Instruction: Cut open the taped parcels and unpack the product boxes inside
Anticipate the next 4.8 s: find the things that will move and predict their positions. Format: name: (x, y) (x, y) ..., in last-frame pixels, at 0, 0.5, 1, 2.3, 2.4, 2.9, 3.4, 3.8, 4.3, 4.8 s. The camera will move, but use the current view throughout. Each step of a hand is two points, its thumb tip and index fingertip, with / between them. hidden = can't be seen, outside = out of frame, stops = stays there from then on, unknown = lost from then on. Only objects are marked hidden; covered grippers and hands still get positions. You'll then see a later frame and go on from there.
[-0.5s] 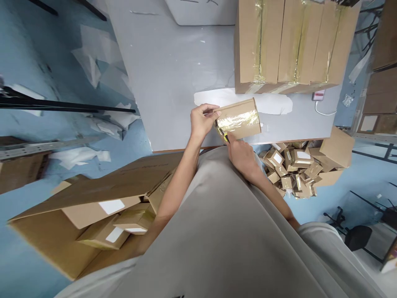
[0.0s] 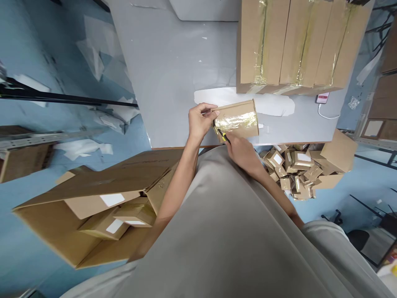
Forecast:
yellow and black utility knife: (223, 135) (216, 141) (268, 134) (257, 136) (257, 136) (259, 141) (281, 138) (273, 128) (279, 130) (279, 130)
left hand: (218, 113)/(217, 109) (220, 114)/(220, 110) (244, 123)/(244, 115) (254, 129)/(258, 126) (254, 129)/(258, 126) (255, 130)/(260, 128) (251, 129)/(254, 122) (225, 116)/(213, 101) (219, 114)/(213, 110) (220, 113)/(215, 112)
right hand: (228, 141)/(225, 134) (225, 145)/(217, 137) (266, 137)/(266, 127) (257, 144)/(261, 132) (256, 142)/(261, 130) (257, 148)/(261, 141) (276, 141)/(282, 135) (269, 133)/(275, 127) (256, 130)/(252, 118) (258, 130)/(251, 119)

